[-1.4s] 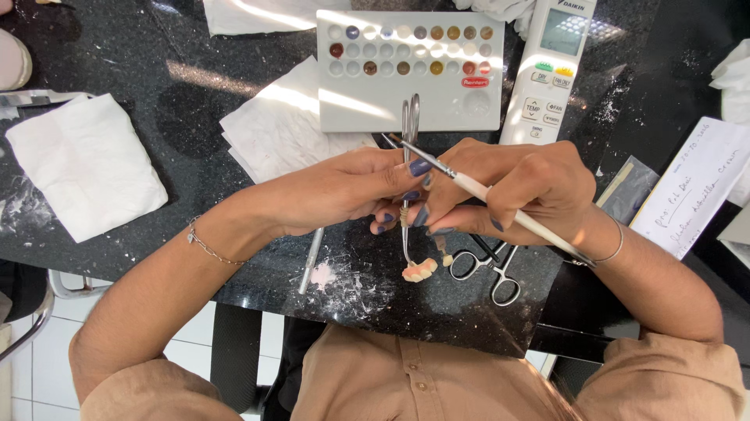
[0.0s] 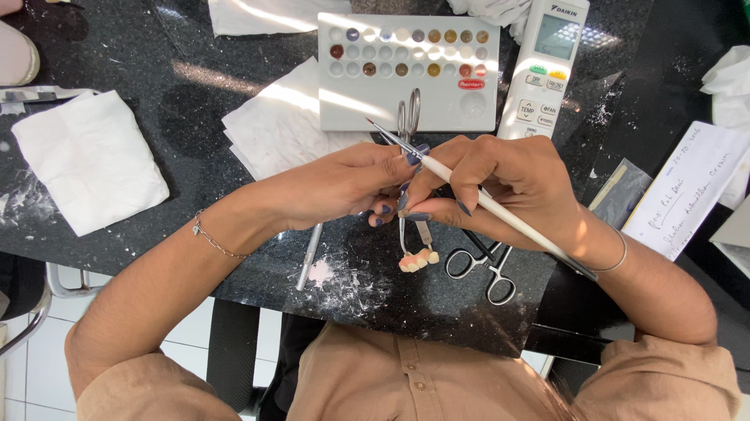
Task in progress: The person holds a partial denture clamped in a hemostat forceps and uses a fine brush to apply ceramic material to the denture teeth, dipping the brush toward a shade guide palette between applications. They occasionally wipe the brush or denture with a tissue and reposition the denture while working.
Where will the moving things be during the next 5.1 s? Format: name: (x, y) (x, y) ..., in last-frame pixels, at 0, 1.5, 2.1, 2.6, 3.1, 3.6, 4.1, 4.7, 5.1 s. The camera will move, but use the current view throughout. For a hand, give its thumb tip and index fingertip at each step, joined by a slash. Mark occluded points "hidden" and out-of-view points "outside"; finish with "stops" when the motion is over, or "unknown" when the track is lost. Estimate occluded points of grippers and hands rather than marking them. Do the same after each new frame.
steel hemostat forceps clamping a partial denture: (404, 193) (368, 162) (365, 162) (378, 179) (419, 102) (402, 115) (397, 144) (422, 191) (417, 198)
white-handled fine brush: (480, 196) (588, 160) (512, 204) (568, 160) (551, 194) (582, 186) (598, 168) (554, 195) (569, 214)
tooth shade tab with metal stem: (425, 237) (459, 185) (423, 160) (502, 111) (502, 117) (535, 107) (546, 125) (483, 135) (488, 162)
left hand: (412, 159)/(406, 199) (397, 169)/(401, 145) (386, 173)/(388, 165) (392, 188)/(399, 166) (383, 143)/(435, 107) (383, 188)/(413, 128) (392, 156)/(388, 82) (417, 201)/(452, 188) (417, 206)/(449, 189)
right hand: (427, 216)/(470, 201) (522, 147)/(584, 148) (466, 186)/(510, 185) (516, 133)/(563, 143) (506, 151)/(537, 156) (534, 142)/(568, 148) (540, 141)/(592, 158) (504, 153)/(545, 158) (509, 181)/(559, 186)

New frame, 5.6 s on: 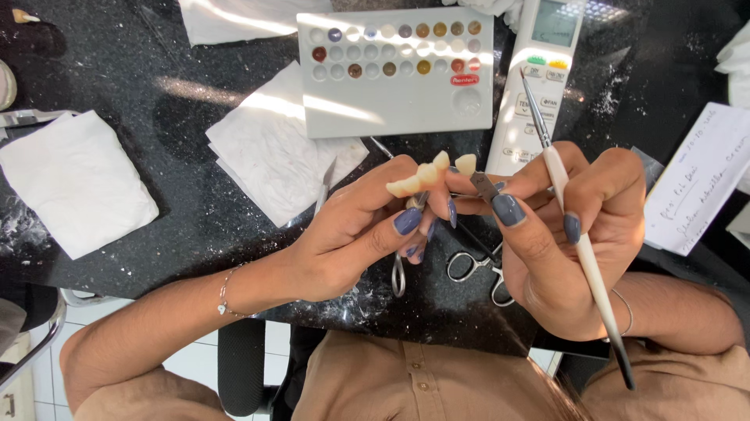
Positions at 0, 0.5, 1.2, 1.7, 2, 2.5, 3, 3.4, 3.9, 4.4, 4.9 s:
steel hemostat forceps clamping a partial denture: (415, 210) (368, 331) (393, 341) (406, 339) (404, 343) (395, 349) (399, 354) (405, 353) stops
white-handled fine brush: (574, 225) (567, 295) (501, 332) (508, 333) (510, 338) (513, 350) (511, 351) (516, 349) stops
tooth shade tab with metal stem: (482, 182) (489, 262) (452, 303) (459, 303) (461, 306) (459, 319) (456, 322) (461, 315) stops
left hand: (408, 218)/(449, 194) (359, 304)/(388, 257) (391, 304)/(416, 295) (411, 303)/(440, 301) (412, 305)/(440, 315) (409, 322)/(440, 312) (416, 328)/(439, 338) (423, 328)/(442, 333) stops
right hand: (511, 208)/(565, 204) (508, 261)/(554, 276) (469, 307)/(498, 316) (479, 317)/(507, 327) (480, 324)/(511, 334) (479, 343)/(515, 347) (478, 347)/(514, 352) (483, 340)/(518, 344) (489, 337)/(520, 345) (486, 339)/(519, 342) (484, 338)/(516, 340)

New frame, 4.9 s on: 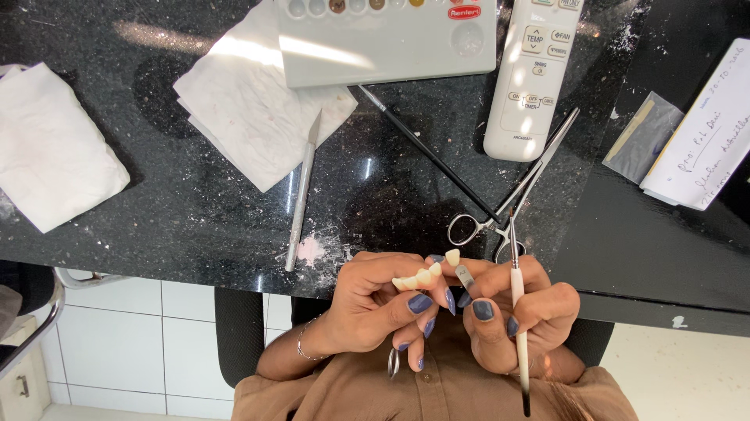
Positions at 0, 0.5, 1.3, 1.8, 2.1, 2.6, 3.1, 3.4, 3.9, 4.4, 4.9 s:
steel hemostat forceps clamping a partial denture: (404, 318) (387, 299) (381, 276) (291, 275) (384, 212) (370, 210) (332, 56) (212, 13) (339, 179) (336, 149) (317, 134)
white-handled fine brush: (518, 310) (504, 297) (505, 264) (658, 256) (515, 266) (502, 269) (644, 101) (621, 55) outside outside outside
tooth shade tab with metal stem: (463, 275) (457, 238) (420, 207) stops
left hand: (420, 292)/(440, 296) (387, 264)/(411, 256) (382, 239)/(406, 240) (267, 252)/(299, 256) (352, 182)/(387, 175) (319, 199)/(319, 199) (327, 50)/(369, 25) (216, 6)/(260, 40) (316, 113)/(344, 199) (304, 65)/(340, 156) (279, 48)/(317, 141)
right hand: (487, 304)/(519, 306) (470, 267)/(501, 281) (476, 232)/(502, 250) (618, 248)/(611, 213) (443, 301)/(506, 284) (439, 258)/(491, 271) (561, 59)/(611, 32) outside outside outside outside

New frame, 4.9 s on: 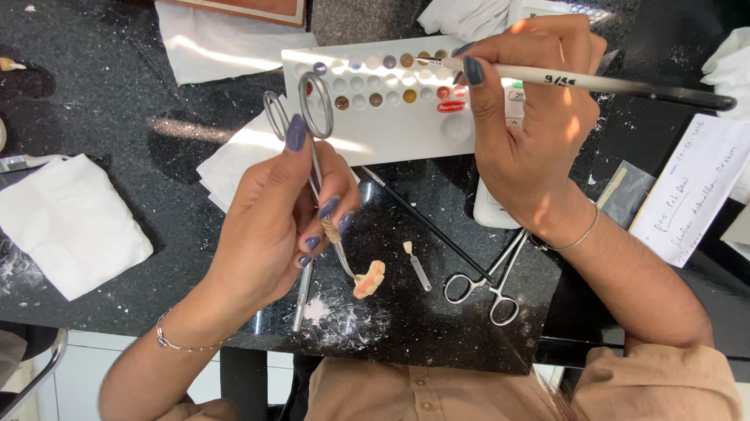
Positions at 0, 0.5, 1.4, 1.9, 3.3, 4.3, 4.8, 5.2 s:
steel hemostat forceps clamping a partial denture: (322, 203) (316, 200) (313, 176) (329, 169) (335, 175) stops
white-handled fine brush: (568, 80) (552, 85) (574, 335) (525, 338) (510, 343) (514, 350) stops
left hand: (290, 133)/(322, 208) (275, 128)/(315, 208) (254, 102)/(314, 192) (285, 102)/(325, 180) (287, 93)/(329, 187) stops
right hand: (465, 66)/(473, 59) (467, 72)/(468, 69) (633, 400)/(574, 329) (535, 372)/(535, 336) (508, 355)/(507, 337) (510, 355)/(507, 342) (509, 354)/(519, 347) (505, 348)/(517, 344)

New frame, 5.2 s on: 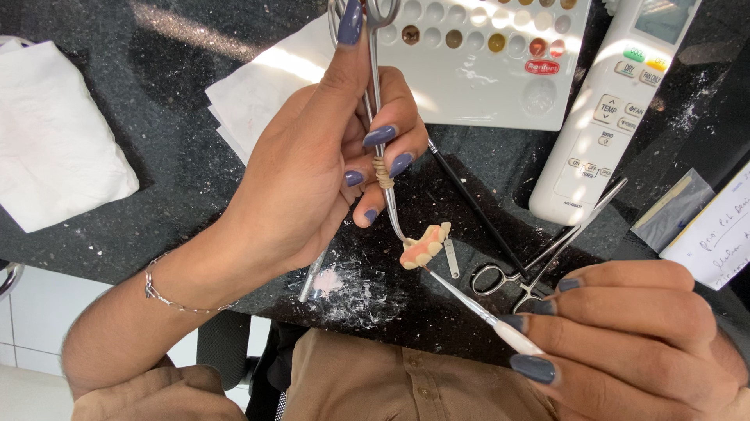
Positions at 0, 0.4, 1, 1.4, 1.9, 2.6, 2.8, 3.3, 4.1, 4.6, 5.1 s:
white-handled fine brush: (536, 354) (530, 347) (536, 350) (532, 345) (532, 352) (513, 358) (507, 353) (509, 350) (515, 355) (518, 359) (544, 372)
left hand: (338, 3)/(365, 149) (333, 2)/(361, 148) (334, 5)/(361, 148) (334, 6)/(360, 150) (336, 11)/(362, 151) (342, 6)/(368, 150) (343, 5)/(369, 149) (344, 14)/(376, 146) (346, 19)/(378, 150) (346, 14)/(379, 147) (342, 10)/(371, 150)
right hand: (521, 348)/(537, 346) (519, 359)/(527, 343) (525, 354)/(536, 345) (524, 357)/(532, 343) (525, 352)/(537, 347) (502, 350)/(512, 353) (498, 350)/(507, 354) (503, 354)/(513, 355) (493, 350)/(508, 351) (503, 354)/(518, 355) (524, 353)/(532, 349)

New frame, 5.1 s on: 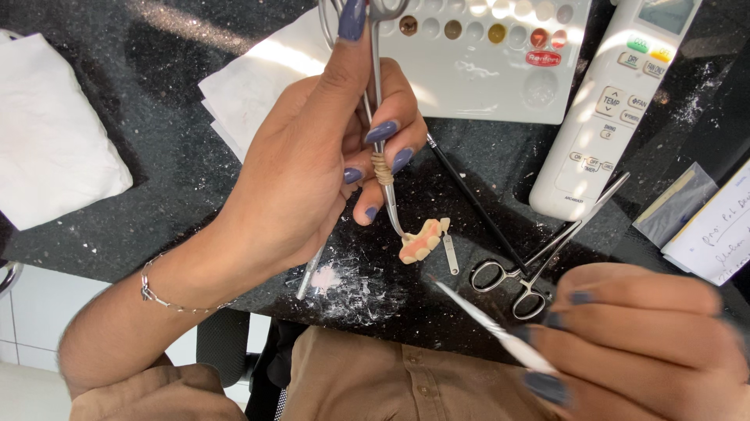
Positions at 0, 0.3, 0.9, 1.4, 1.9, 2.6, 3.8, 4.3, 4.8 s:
white-handled fine brush: (545, 368) (605, 337) (545, 341) (549, 346) (546, 344) (548, 338) (544, 335) (554, 335) (545, 333)
right hand: (525, 349)/(533, 345) (564, 352)/(577, 341) (529, 352)/(554, 343) (529, 354)/(545, 348) (529, 354)/(548, 348) (541, 358)/(550, 336) (532, 355)/(551, 340) (536, 352)/(552, 342) (528, 347)/(548, 338)

